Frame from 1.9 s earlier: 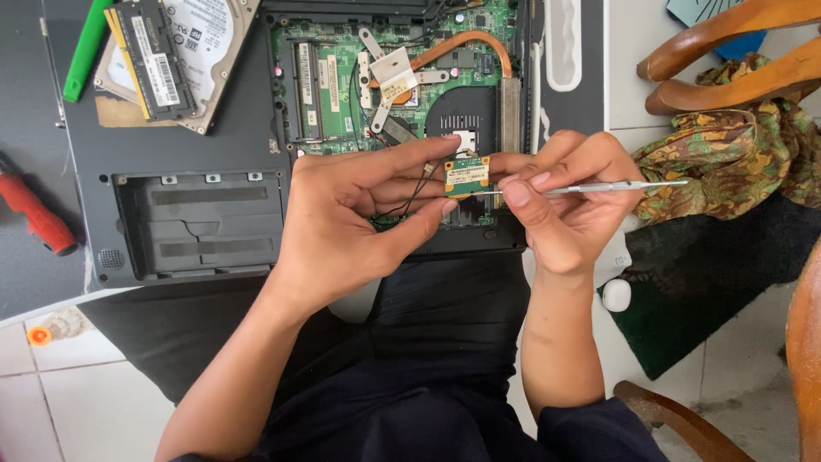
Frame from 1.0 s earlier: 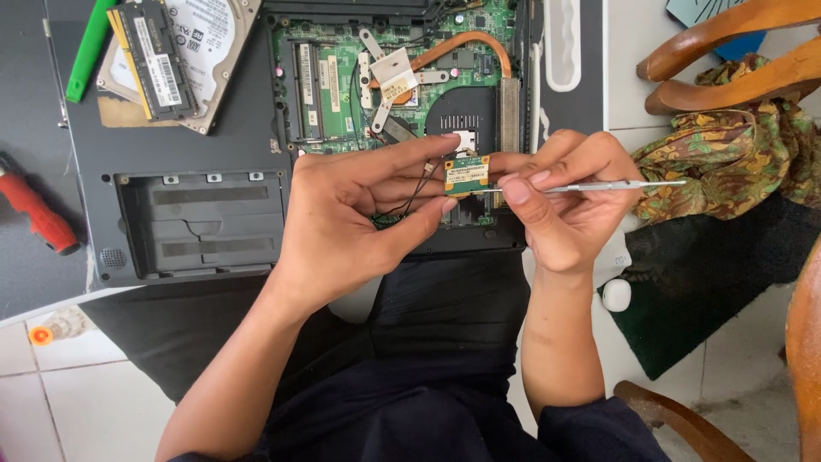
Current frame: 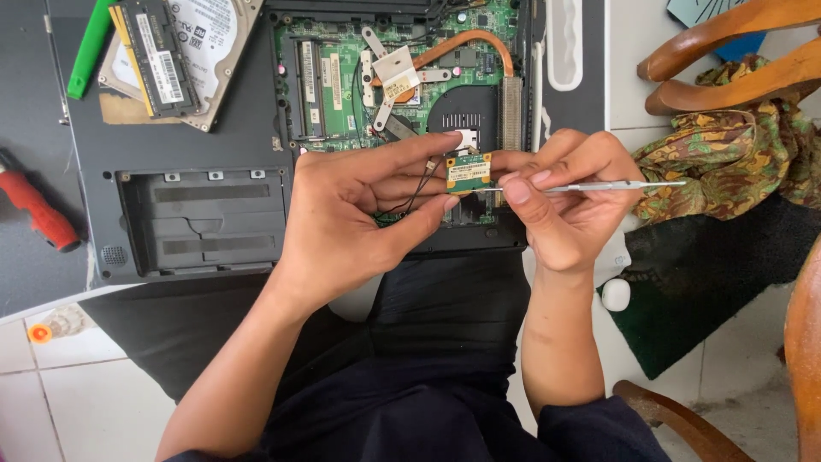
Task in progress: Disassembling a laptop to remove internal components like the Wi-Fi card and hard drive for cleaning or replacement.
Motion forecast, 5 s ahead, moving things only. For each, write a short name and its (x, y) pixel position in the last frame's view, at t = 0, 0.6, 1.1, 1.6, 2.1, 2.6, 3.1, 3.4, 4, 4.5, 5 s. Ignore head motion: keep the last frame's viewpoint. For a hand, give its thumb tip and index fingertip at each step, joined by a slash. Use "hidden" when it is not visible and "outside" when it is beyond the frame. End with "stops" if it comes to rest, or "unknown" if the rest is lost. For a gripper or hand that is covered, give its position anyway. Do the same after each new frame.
thin metal spudger: (577, 187) (576, 187) (575, 189) (567, 191) (561, 194) (560, 193) (561, 190) (561, 193) (572, 192) (590, 182) (591, 182)
right hand: (513, 184)/(550, 182) (511, 184)/(551, 182) (511, 186)/(549, 184) (499, 192)/(539, 184) (494, 198)/(534, 191) (492, 195)/(530, 190) (495, 190)/(532, 185) (495, 191)/(534, 189) (500, 188)/(537, 188) (528, 173)/(566, 168) (532, 168)/(566, 166)

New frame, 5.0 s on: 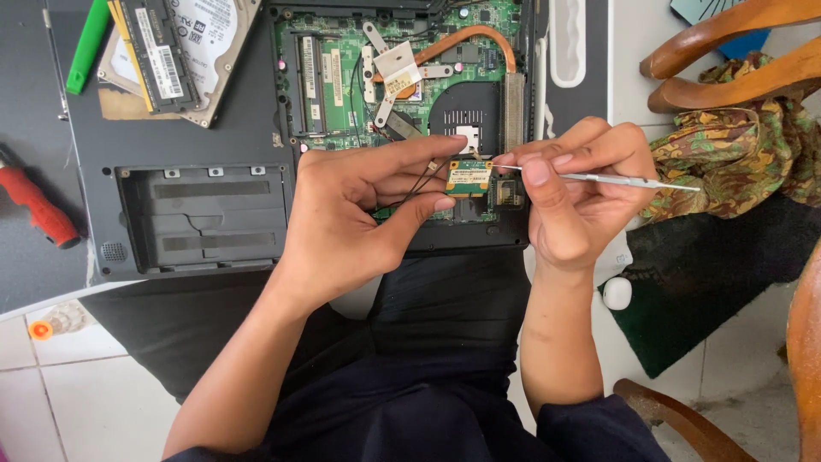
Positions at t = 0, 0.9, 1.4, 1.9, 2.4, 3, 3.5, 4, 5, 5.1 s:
thin metal spudger: (595, 178) (583, 183) (583, 183) (582, 181) (586, 179) (584, 183) (582, 184) (577, 189) (563, 191) (561, 196)
left hand: (433, 207)/(454, 142) (444, 205)/(453, 145) (451, 212)/(451, 133) (440, 176)/(444, 138) (414, 170)/(441, 159) (447, 206)/(450, 157) (448, 208)/(451, 159) (449, 210)/(447, 153) (447, 210)/(449, 166) (447, 212)/(450, 168)
right hand: (535, 164)/(570, 162) (513, 175)/(552, 173) (510, 176)/(549, 174) (512, 174)/(549, 172) (516, 175)/(554, 171) (513, 177)/(550, 175) (513, 178)/(551, 176) (508, 181)/(549, 179) (496, 194)/(530, 181) (494, 200)/(524, 186)

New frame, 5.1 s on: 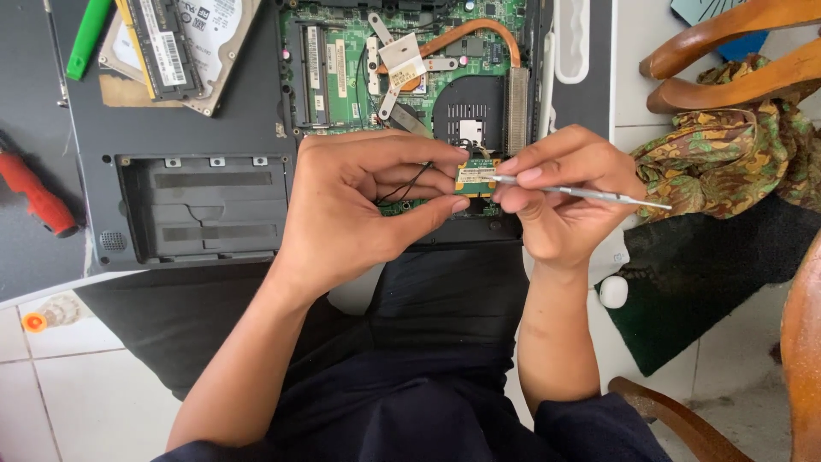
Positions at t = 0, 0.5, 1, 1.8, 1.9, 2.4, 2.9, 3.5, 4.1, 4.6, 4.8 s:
small Wi-Fi card: (477, 177) (476, 173) (468, 164) (472, 170) (471, 167) (474, 165) (466, 162) (473, 189) (476, 185) (495, 172) (497, 171)
thin metal spudger: (570, 191) (569, 198) (592, 192) (581, 197) (576, 198) (574, 195) (602, 187) (572, 188) (562, 183) (572, 180) (573, 179)
left hand: (455, 205)/(459, 161) (454, 204)/(460, 155) (450, 188)/(451, 138) (446, 175)/(447, 182) (446, 173)/(444, 183) (450, 179)/(449, 182) (441, 171)/(460, 141) (455, 186)/(461, 162) (420, 164)/(463, 160) (411, 155)/(448, 139) (437, 198)/(460, 143)
right hand: (501, 194)/(531, 180) (503, 203)/(535, 186) (557, 202)/(559, 175) (540, 205)/(552, 188) (528, 198)/(552, 189) (529, 204)/(549, 184) (573, 188)/(578, 164) (496, 189)/(501, 168) (507, 185)/(511, 178) (530, 175)/(530, 162) (532, 175)/(530, 164)

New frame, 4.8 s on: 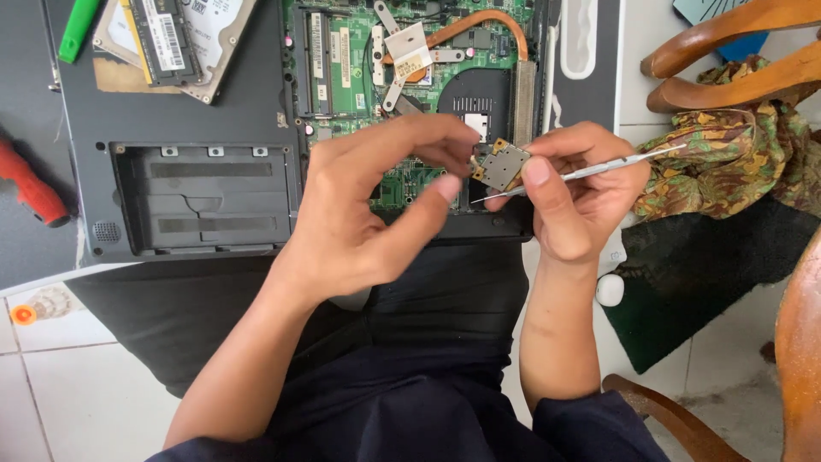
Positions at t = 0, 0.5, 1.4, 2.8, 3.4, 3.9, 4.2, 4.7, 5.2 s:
small Wi-Fi card: (500, 166) (484, 171) (467, 170) (475, 175) (476, 179) (469, 177) (464, 174) (461, 167) (457, 161)
thin metal spudger: (577, 175) (566, 183) (583, 183) (603, 176) (602, 178) (599, 175) (595, 184) (622, 166) (568, 140)
left hand: (442, 190)/(467, 135) (455, 189)/(464, 121) (450, 203)/(462, 114) (454, 207)/(470, 136) (459, 206)/(470, 159) (450, 208)/(471, 151) (451, 208)/(467, 140) (446, 197)/(464, 132) (448, 193)/(462, 128)
right hand: (536, 170)/(534, 159) (499, 187)/(509, 133) (520, 175)/(528, 146) (574, 179)/(606, 164) (579, 187)/(606, 168) (562, 183)/(602, 163) (552, 181)/(606, 172) (585, 153)/(628, 158) (482, 160)/(546, 156)

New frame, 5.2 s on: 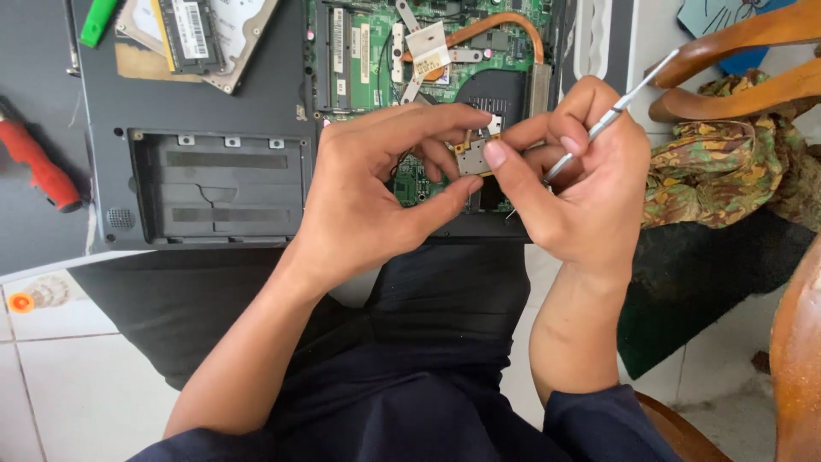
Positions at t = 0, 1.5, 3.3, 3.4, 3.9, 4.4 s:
small Wi-Fi card: (475, 155) (437, 131) (324, 143) (340, 140) (480, 136) (495, 149)
thin metal spudger: (593, 133) (502, 121) hidden (518, 105) stops
green plastic pry tool: (96, 21) (96, 21) hidden hidden (688, 57) (620, 125)
left hand: (465, 187)/(484, 122) (436, 165)/(444, 105) (332, 170)/(316, 119) (342, 171)/(336, 118) (461, 167)/(496, 112) (493, 180)/(514, 122)
right hand: (499, 156)/(563, 153) (478, 145)/(482, 87) outside outside (608, 81)/(644, 75) (556, 131)/(603, 129)

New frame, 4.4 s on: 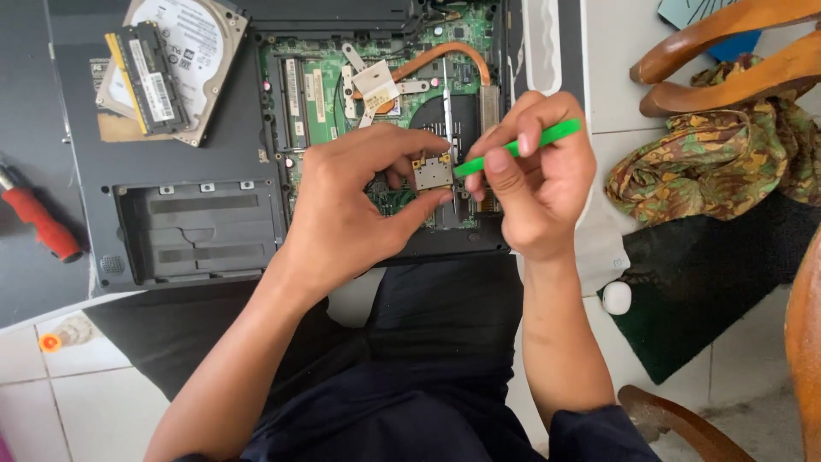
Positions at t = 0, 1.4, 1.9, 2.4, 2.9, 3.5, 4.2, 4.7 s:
small Wi-Fi card: (432, 172) (426, 172) (435, 183) (434, 191) (436, 194) (436, 207) (433, 200) (428, 198)
green plastic pry tool: (517, 149) (506, 153) (503, 155) (511, 165) (508, 166) (508, 166) (504, 170) (496, 174)
left hand: (437, 201)/(444, 147) (429, 204)/(438, 152) (435, 209)/(445, 153) (443, 220)/(445, 165) (439, 221)/(445, 166) (442, 230)/(449, 185) (438, 221)/(445, 176) (434, 221)/(441, 177)
right hand: (484, 151)/(528, 145) (495, 153)/(505, 142) (491, 156)/(516, 150) (488, 171)/(524, 157) (480, 170)/(517, 160) (481, 163)/(514, 165) (473, 169)/(504, 171) (458, 179)/(484, 177)

